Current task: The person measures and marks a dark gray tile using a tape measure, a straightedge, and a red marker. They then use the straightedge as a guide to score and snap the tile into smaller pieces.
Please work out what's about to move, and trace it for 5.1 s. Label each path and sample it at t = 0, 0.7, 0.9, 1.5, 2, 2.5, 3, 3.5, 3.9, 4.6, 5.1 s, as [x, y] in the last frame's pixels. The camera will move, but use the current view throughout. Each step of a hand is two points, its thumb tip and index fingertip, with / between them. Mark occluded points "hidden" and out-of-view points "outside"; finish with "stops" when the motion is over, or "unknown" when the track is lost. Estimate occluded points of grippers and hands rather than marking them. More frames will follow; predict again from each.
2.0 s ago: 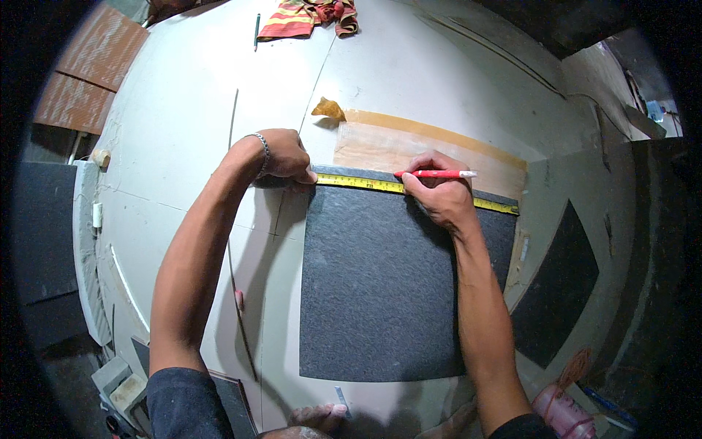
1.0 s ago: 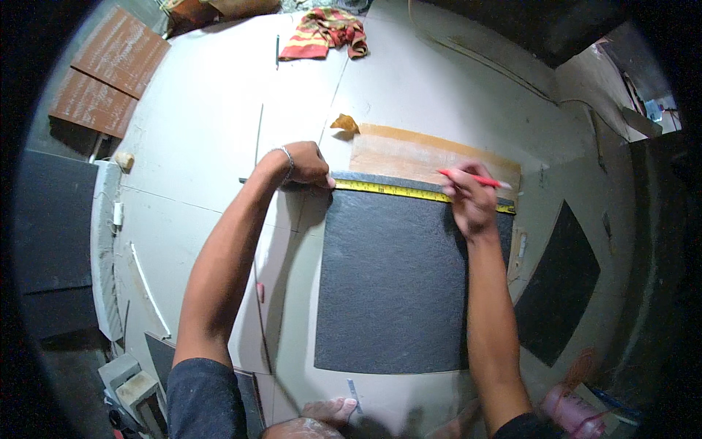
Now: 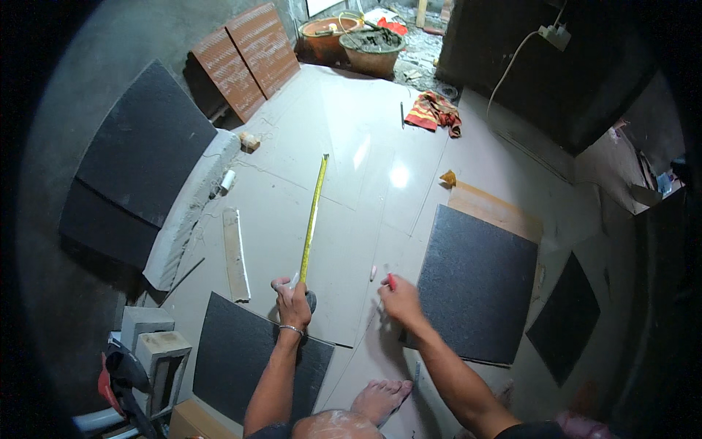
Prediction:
tape measure with yellow blade: [307, 301] [287, 301] [284, 300] [288, 302] stops
red marker: [392, 282] [363, 295] [370, 295] [393, 325] [408, 349] [417, 375] [416, 379] [415, 381] [406, 382] [414, 377] [426, 371]
long beige tile strip straightedge: [365, 239] [370, 228] [374, 231] [392, 227] [415, 246] [435, 271] [437, 269] [415, 275] [409, 276] stops
left hand: [304, 292]/[302, 289] [296, 290]/[276, 284] [297, 287]/[277, 280] [314, 263]/[296, 253] [411, 220]/[403, 225] [435, 246]/[424, 249] [441, 239]/[422, 236] [460, 194]/[429, 175] [456, 200]/[431, 170] [455, 193]/[429, 165] [454, 191]/[427, 165]
right hand: [382, 286]/[387, 288] [341, 309]/[378, 297] [348, 311]/[386, 298] [375, 338]/[412, 304] [385, 357]/[427, 335] [396, 369]/[429, 361] [397, 371]/[430, 363] [390, 371]/[425, 372] [385, 373]/[419, 371] [396, 369]/[424, 367] [417, 359]/[427, 362]

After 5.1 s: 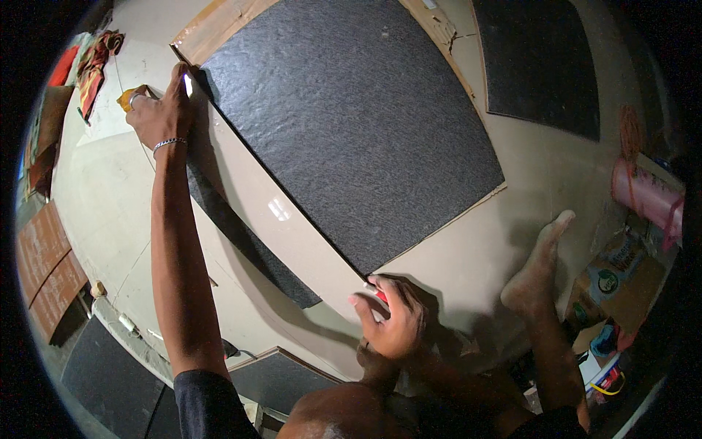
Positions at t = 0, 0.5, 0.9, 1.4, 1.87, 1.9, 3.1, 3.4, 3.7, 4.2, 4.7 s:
red marker: [380, 294] [382, 290] [383, 289] [384, 289] [387, 286] [388, 287] [390, 282] stops
long beige tile strip straightedge: [249, 198] [248, 197] [250, 195] [248, 192] [253, 190] [254, 190] [255, 174] stops
left hand: [183, 67]/[143, 94] [182, 68]/[149, 101] [183, 67]/[146, 99] [184, 66]/[142, 96] [188, 64]/[147, 94] [189, 64]/[147, 95] [167, 89]/[161, 87] [161, 93]/[157, 89] [162, 95]/[158, 90] stops
right hand: [352, 297]/[371, 278] [358, 286]/[366, 284] [358, 284]/[369, 286] [359, 285]/[367, 283] [363, 285]/[371, 283] stops

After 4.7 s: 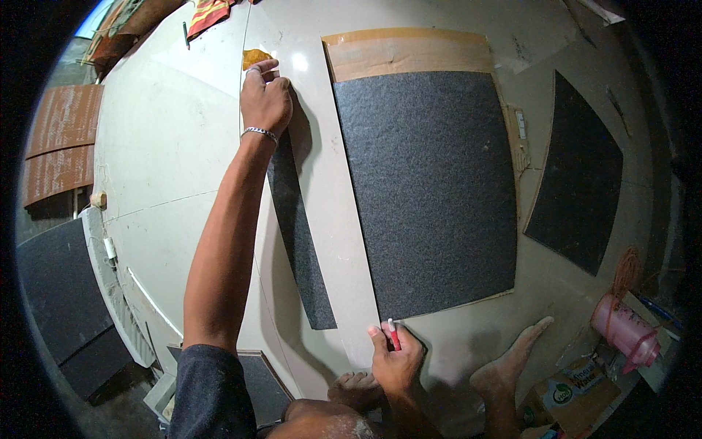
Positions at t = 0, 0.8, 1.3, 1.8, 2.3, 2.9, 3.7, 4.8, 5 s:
red marker: [394, 335] [394, 337] [396, 338] [397, 343] [394, 354] [395, 349] [395, 351] [394, 342] [394, 344]
left hand: [279, 78]/[273, 63] [350, 250]/[322, 160] [340, 263]/[318, 157] [326, 249]/[309, 132] [320, 251]/[307, 133] [318, 247]/[307, 134] [306, 225]/[314, 128] [298, 218]/[305, 128] [304, 215]/[306, 141]
right hand: [372, 329]/[380, 329] [373, 328]/[381, 332] [376, 330]/[381, 336] [373, 336]/[382, 341] [367, 349]/[374, 353] [370, 342]/[378, 347] [370, 343]/[379, 346] [371, 337]/[378, 337] [372, 337]/[378, 334]

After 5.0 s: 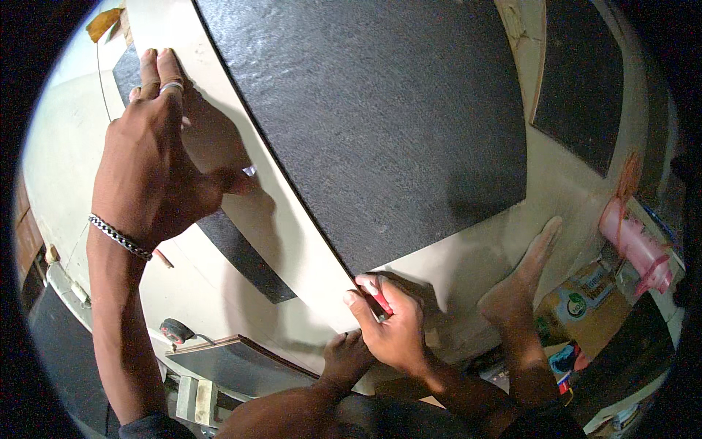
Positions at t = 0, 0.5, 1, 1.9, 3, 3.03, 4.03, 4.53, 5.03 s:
red marker: [378, 297] [376, 298] [377, 297] [375, 290] [387, 279] [387, 277] [383, 273] [379, 279] [378, 281]
long beige tile strip straightedge: [219, 135] [219, 139] [219, 139] [219, 132] [247, 123] [248, 123] [248, 118] [231, 119] [224, 127]
left hand: [207, 171]/[176, 75] [204, 177]/[178, 96] [204, 171]/[166, 55] [208, 176]/[171, 64] [254, 193]/[187, 75] [257, 192]/[185, 77] [246, 186]/[181, 73] [245, 186]/[177, 75] [240, 183]/[160, 70]
right hand: [349, 296]/[356, 287] [344, 294]/[350, 287] [346, 294]/[351, 289] [346, 290]/[354, 285] [358, 286]/[370, 283] [360, 287]/[371, 282] [356, 282]/[367, 277] [348, 287]/[362, 282] [349, 285]/[360, 284]

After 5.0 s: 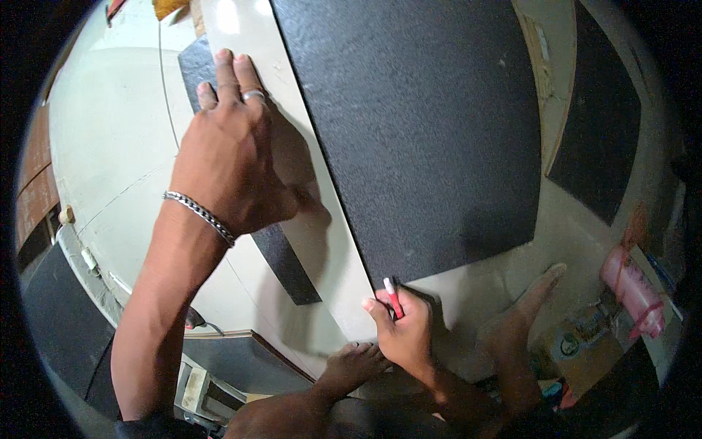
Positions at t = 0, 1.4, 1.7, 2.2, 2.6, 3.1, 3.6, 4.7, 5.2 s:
left hand: [287, 192]/[229, 70] [279, 186]/[233, 67] [273, 192]/[251, 87] [282, 210]/[260, 105] [284, 218]/[259, 108] [281, 216]/[255, 109] [291, 225]/[255, 111] [291, 197]/[269, 116] [292, 189]/[270, 118]

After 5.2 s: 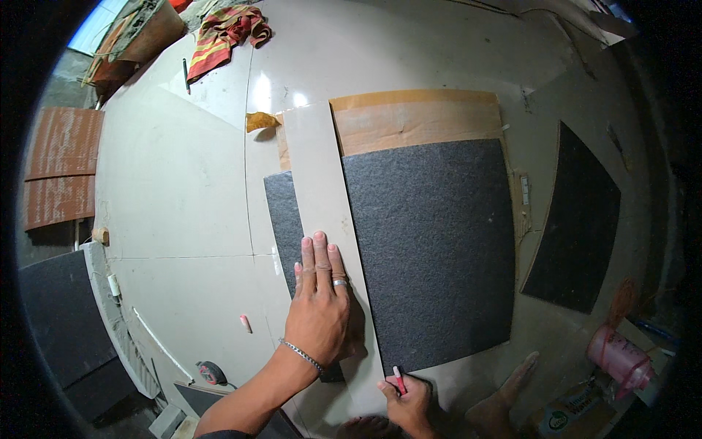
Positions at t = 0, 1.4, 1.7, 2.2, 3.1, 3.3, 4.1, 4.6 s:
long beige tile strip straightedge: [335, 252] [332, 253] [332, 253] [332, 253] [331, 254] [332, 254] [334, 260] [331, 266]
left hand: [335, 299]/[329, 247] [339, 301]/[328, 246] [335, 299]/[328, 245] [335, 297]/[328, 244] [331, 301]/[328, 243] [335, 310]/[329, 243] [320, 295]/[328, 239] [320, 302]/[334, 238]

